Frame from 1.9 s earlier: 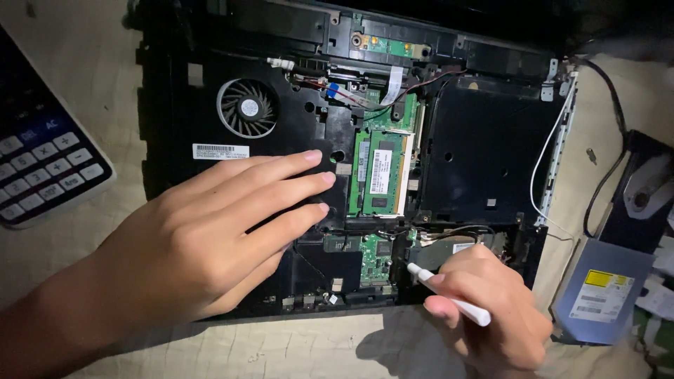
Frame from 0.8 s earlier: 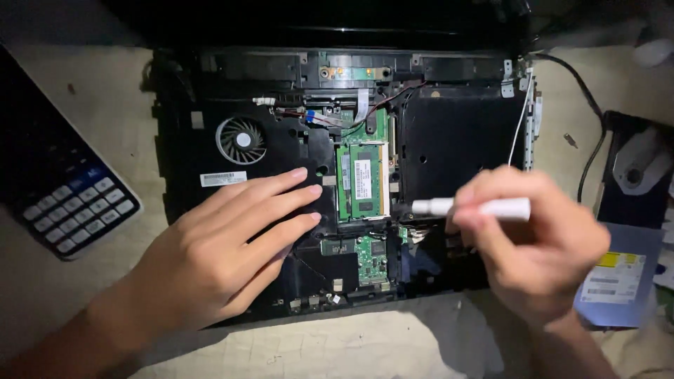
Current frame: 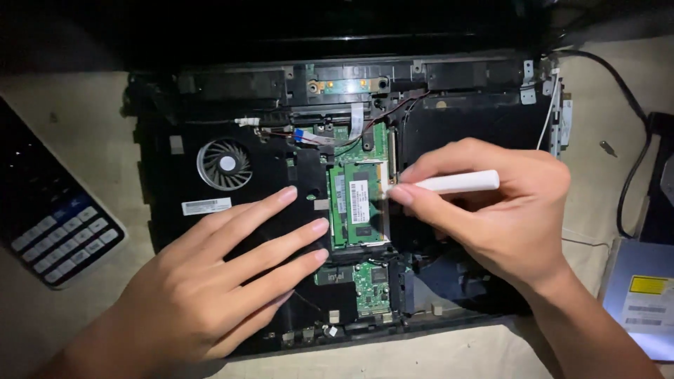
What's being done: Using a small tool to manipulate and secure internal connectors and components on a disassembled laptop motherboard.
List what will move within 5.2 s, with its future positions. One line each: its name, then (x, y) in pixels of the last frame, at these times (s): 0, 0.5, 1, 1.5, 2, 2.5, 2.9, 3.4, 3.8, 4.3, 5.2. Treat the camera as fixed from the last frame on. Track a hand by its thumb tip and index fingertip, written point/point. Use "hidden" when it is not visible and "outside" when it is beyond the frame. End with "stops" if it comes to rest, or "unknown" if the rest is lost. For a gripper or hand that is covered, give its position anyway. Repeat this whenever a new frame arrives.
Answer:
white precision screwdriver: (442, 184) (445, 168) (443, 168) (430, 191) (424, 198) (425, 203) (429, 201) (446, 188) (426, 210) (426, 224) (427, 237)
left hand: (287, 291)/(319, 253) (281, 286)/(315, 251) (278, 285)/(312, 252) (280, 286)/(312, 255) (275, 285)/(308, 255) (278, 283)/(308, 255) (279, 282)/(306, 255) (277, 280)/(305, 252) stops
right hand: (395, 187)/(408, 184) (404, 161)/(413, 165) (405, 159)/(412, 167) (391, 172)/(401, 180) (386, 173)/(397, 179) (385, 174)/(397, 183) (388, 173)/(402, 183) (401, 169)/(415, 187) (381, 181)/(398, 192) (379, 189)/(390, 203) (376, 192)/(393, 218)

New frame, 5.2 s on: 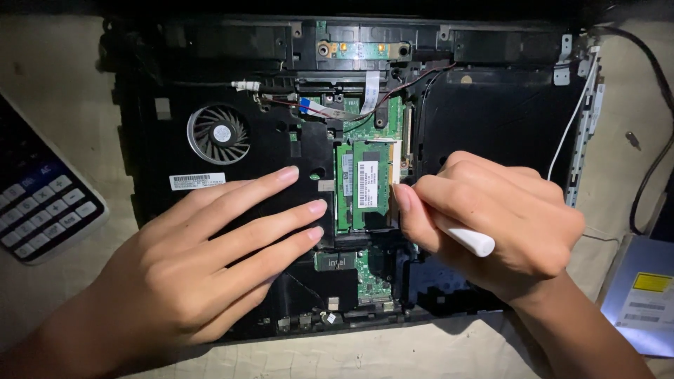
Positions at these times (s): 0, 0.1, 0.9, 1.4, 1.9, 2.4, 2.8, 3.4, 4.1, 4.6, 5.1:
white precision screwdriver: (455, 228) (455, 229) (456, 239) (457, 249) (456, 260) (466, 230) (458, 222) (457, 223) (458, 219) stops
right hand: (400, 175)/(416, 204) (398, 176)/(416, 205) (396, 186)/(416, 213) (399, 201)/(420, 222) (392, 215)/(420, 239) (396, 200)/(422, 221) (400, 198)/(413, 217) (397, 200)/(413, 217) (398, 198)/(415, 214) stops

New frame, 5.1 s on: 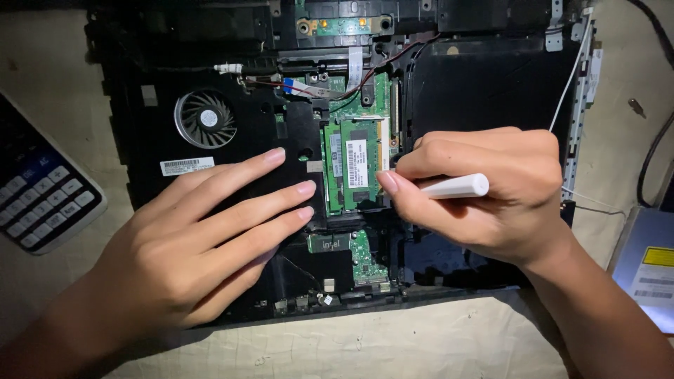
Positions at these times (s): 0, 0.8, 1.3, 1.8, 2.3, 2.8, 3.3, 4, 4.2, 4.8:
right hand: (379, 170)/(398, 186) (382, 169)/(402, 187) (382, 162)/(398, 180) (382, 163)/(401, 183) (383, 165)/(399, 184) (384, 162)/(399, 181) stops

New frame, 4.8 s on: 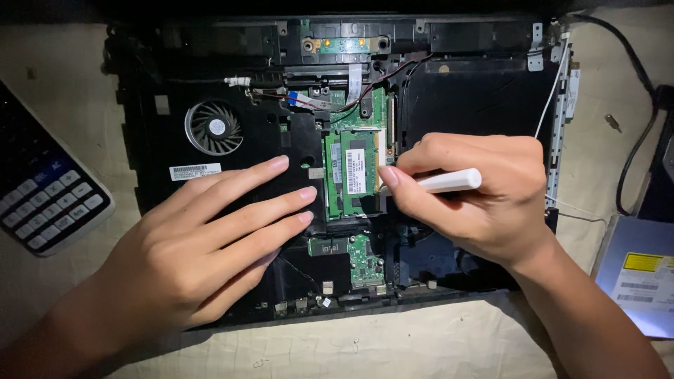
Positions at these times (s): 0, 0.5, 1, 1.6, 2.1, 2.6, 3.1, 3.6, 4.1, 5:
right hand: (382, 165)/(395, 184) (383, 166)/(396, 184) (383, 163)/(395, 180) (383, 164)/(397, 181) (386, 160)/(397, 178) (388, 157)/(398, 177) (387, 160)/(397, 176) (390, 155)/(400, 176) (391, 155)/(400, 176) (392, 150)/(403, 174)

